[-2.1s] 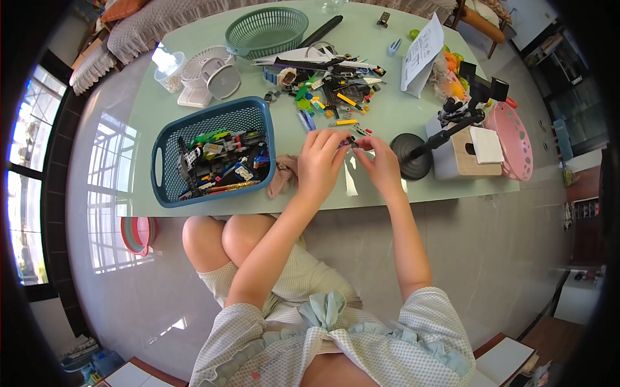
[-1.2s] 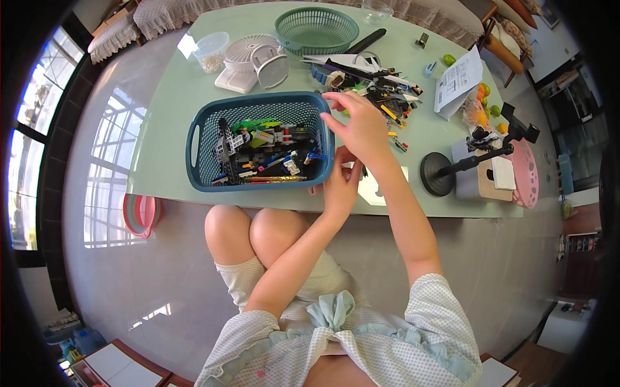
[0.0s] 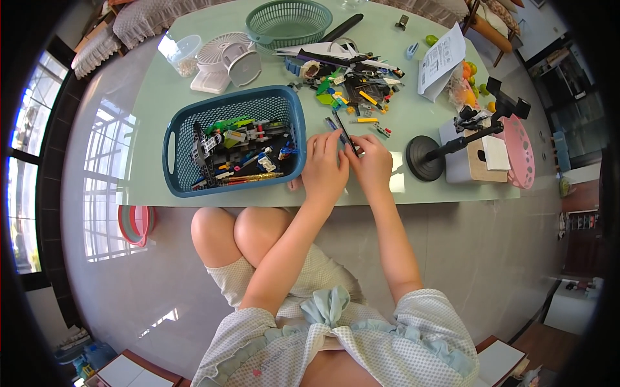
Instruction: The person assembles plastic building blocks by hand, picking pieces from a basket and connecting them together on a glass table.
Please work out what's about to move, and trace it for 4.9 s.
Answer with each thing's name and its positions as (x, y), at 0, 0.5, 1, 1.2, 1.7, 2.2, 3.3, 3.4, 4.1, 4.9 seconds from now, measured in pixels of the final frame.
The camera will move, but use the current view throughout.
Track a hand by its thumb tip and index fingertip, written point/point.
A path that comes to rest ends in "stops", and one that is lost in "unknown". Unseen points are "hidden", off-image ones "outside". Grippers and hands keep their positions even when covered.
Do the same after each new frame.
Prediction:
bunch of blue patterned and black pens: (340, 133) (341, 135) (359, 146) (366, 166) (306, 158) (245, 162) (240, 178) stops
left hand: (340, 153)/(339, 132) (339, 160)/(338, 141) (338, 162)/(341, 136) (341, 175)/(347, 153) (281, 170)/(283, 151) (228, 172)/(226, 157) (335, 182)/(347, 167) (343, 182)/(354, 168) (353, 136)/(355, 124) (352, 132)/(352, 124)
right hand: (347, 146)/(350, 139) (344, 146)/(348, 141) (364, 155)/(364, 151) (370, 174)/(366, 169) (323, 169)/(318, 146) (278, 167)/(264, 149) (361, 169)/(359, 162) (368, 168)/(367, 161) (388, 143)/(388, 134) (384, 143)/(384, 138)

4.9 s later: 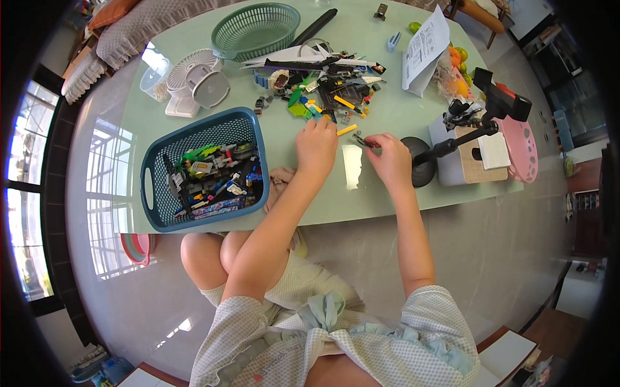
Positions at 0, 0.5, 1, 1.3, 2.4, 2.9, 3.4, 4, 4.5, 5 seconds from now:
long yellow brick: (346, 130) (354, 149) (282, 170) (232, 176) hidden (242, 207) stops
dark green and gray block piece: (364, 142) (373, 153) (356, 165) (297, 166) hidden hidden hidden hidden hidden hidden
small yellow-orange block pieces: hidden hidden (314, 115) (314, 115) (314, 115) (314, 115) (314, 115) (329, 118) stops
left hand: (333, 139)/(332, 131) (340, 161)/(338, 155) (270, 184)/(266, 176) (222, 188)/(218, 183) (254, 193)/(253, 181) (349, 202)/(350, 190) (331, 142)/(329, 129) (328, 128)/(326, 115) (329, 128)/(327, 119) (331, 130)/(329, 121)
right hand: (369, 149)/(368, 142) (379, 162)/(381, 152) (365, 174)/(368, 161) (315, 176)/(316, 160) (305, 185)/(296, 173) (358, 178)/(357, 161) (362, 144)/(362, 129) (355, 132)/(352, 122) (349, 124)/(346, 113) (348, 127)/(345, 112)

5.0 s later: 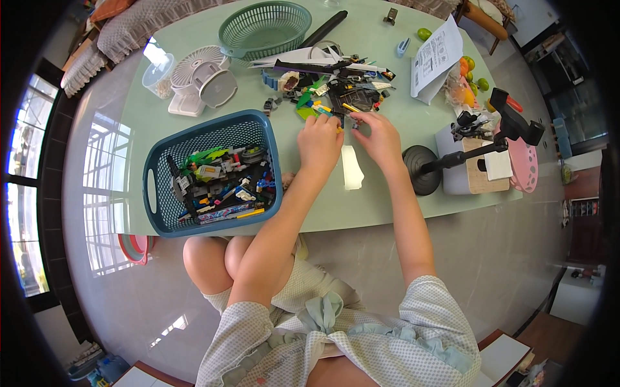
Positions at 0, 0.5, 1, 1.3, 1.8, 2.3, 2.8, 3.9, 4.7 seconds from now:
small yellow-orange block pieces: (339, 126) (339, 130) (341, 131) (343, 136) (353, 195) (230, 156) hidden hidden hidden
bunch of small gray and red block pieces: (357, 124) (359, 127) (364, 131) (367, 134) (371, 150) (271, 142) (248, 129) hidden hidden
black and gold block piece: hidden hidden hidden hidden hidden hidden hidden (373, 123) (353, 117)
left hand: (339, 134)/(337, 126) (340, 135)/(337, 125) (341, 136)/(339, 127) (345, 142)/(342, 134) (351, 198)/(350, 187) (233, 160)/(230, 149) (245, 132)/(246, 119) (335, 190)/(331, 181) (323, 133)/(317, 121)
right hand: (355, 132)/(354, 116) (354, 132)/(353, 124) (357, 135)/(362, 130) (359, 137)/(363, 132) (361, 150)/(366, 145) (269, 145)/(273, 136) (260, 137)/(258, 131) (357, 161)/(357, 159) (341, 126)/(354, 122)

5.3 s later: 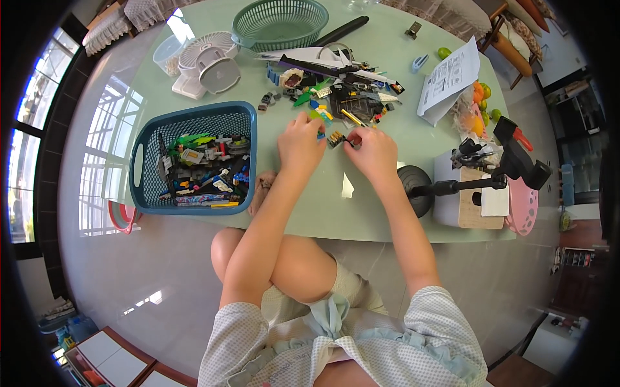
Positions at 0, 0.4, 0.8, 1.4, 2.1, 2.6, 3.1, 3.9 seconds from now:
lime green wing-shaped block piece: (316, 118) (320, 123) (320, 127) (308, 175) (210, 127) (205, 139) stops
black and gold block piece: (336, 139) (341, 144) (341, 149) (339, 155) (237, 125) hidden hidden hidden
left hand: (321, 140)/(319, 131) (326, 137)/(311, 132) (318, 139)/(307, 134) (296, 190)/(284, 178) (202, 136)/(196, 125) (212, 130)/(209, 112) (281, 146)/(278, 136) (335, 133)/(338, 117)
right hand: (348, 144)/(353, 142) (351, 152)/(353, 146) (350, 158)/(352, 150) (351, 164)/(351, 153) (255, 125)/(251, 118) (248, 117)/(246, 113) (302, 149)/(297, 145) (365, 141)/(368, 126)

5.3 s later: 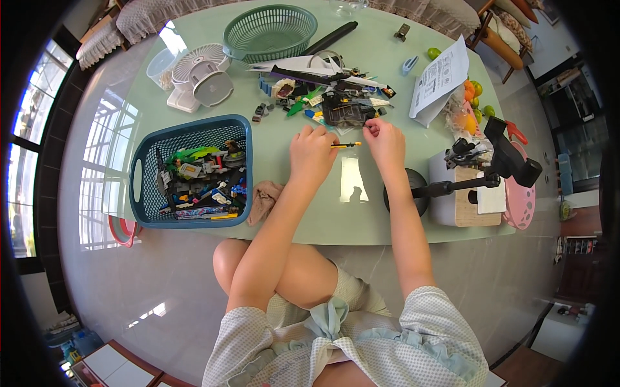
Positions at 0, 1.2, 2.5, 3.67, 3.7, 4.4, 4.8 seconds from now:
yellow and black block rod: (345, 145) (346, 144) (256, 192) hidden hidden hidden hidden
tiny red and white block pieces: (369, 127) (364, 123) (311, 144) hidden hidden hidden hidden
left hand: (333, 150)/(334, 145) (334, 150)/(334, 145) (256, 195)/(249, 186) (252, 177)/(245, 163) (261, 180)/(254, 165) (340, 184)/(344, 172) (342, 184)/(345, 177)
right hand: (365, 129)/(369, 125) (358, 126)/(362, 126) (307, 148)/(310, 144) (274, 133)/(270, 123) (284, 133)/(281, 123) (379, 136)/(378, 126) (373, 134)/(374, 125)

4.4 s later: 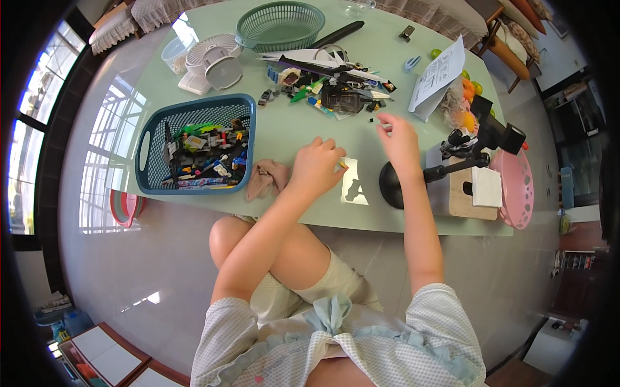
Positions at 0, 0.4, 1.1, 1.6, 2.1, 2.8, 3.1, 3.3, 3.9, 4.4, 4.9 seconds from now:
tiny red and yellow brick: (343, 165) (346, 167) (339, 162) (257, 165) (220, 139) hidden hidden hidden hidden hidden hidden
tiny black block piece: (371, 120) (373, 121) (358, 133) (295, 148) (242, 124) hidden hidden hidden hidden hidden hidden
dark green fin-shaped block piece: (299, 95) (299, 95) (299, 95) (299, 95) (299, 95) (299, 95) (299, 95) (299, 95) (301, 99) (305, 114) (305, 120)
black and gray block assembly: hidden hidden hidden hidden hidden (313, 83) (313, 83) (313, 83) (316, 89) (314, 99) (317, 100)
left hand: (338, 169)/(342, 158) (340, 170)/(343, 163) (331, 166)/(330, 164) (252, 170)/(249, 166) (215, 144)/(212, 138) (271, 140)/(272, 128) (331, 143)/(328, 130) (322, 123)/(317, 108) (300, 114)/(294, 100) (300, 126)/(299, 114) (299, 132)/(298, 124)
right hand: (378, 126)/(378, 117) (373, 126)/(375, 118) (358, 139)/(359, 135) (300, 152)/(303, 146) (249, 133)/(249, 123) (304, 133)/(301, 125) (330, 123)/(329, 114) (335, 112)/(332, 102) (319, 103)/(318, 89) (324, 111)/(317, 97) (316, 107)/(322, 102)

